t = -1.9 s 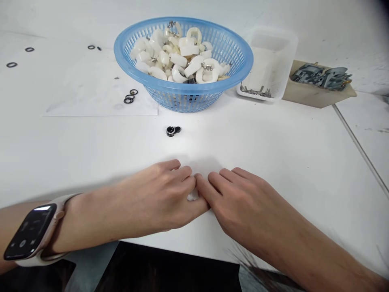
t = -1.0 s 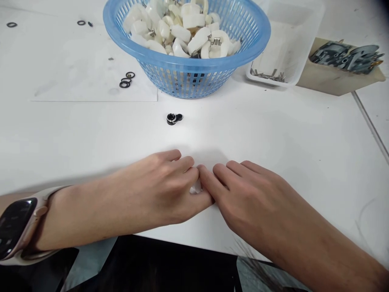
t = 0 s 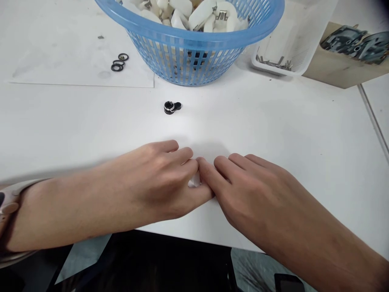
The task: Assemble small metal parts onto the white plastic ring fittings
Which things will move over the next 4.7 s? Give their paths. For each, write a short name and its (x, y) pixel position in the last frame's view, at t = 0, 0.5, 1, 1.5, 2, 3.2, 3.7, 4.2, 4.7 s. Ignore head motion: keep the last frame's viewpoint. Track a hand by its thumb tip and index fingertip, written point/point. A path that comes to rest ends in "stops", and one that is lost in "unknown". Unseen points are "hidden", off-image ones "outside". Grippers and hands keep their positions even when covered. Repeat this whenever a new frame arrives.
white plastic ring fitting: (194, 181) (195, 181) (195, 181) (194, 182) (192, 185) (194, 189) (196, 189) (194, 193) (192, 195)
left hand: (181, 178)/(180, 194) (181, 177)/(182, 194) (173, 182)/(178, 192) (187, 179)/(182, 194) (182, 180)/(180, 196) (188, 191)/(191, 198) (193, 196)/(190, 202) (195, 195)/(184, 202) (202, 203)/(184, 202)

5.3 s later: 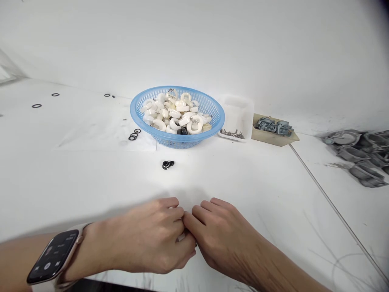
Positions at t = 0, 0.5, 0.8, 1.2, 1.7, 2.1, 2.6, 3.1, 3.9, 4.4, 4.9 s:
left hand: (187, 239)/(174, 244) (183, 237)/(172, 246) (185, 239)/(174, 246) (186, 241)/(173, 246) (181, 235)/(172, 242) (181, 234)/(173, 244) (178, 235)/(173, 244) (177, 234)/(172, 243) (171, 235)/(170, 244) stops

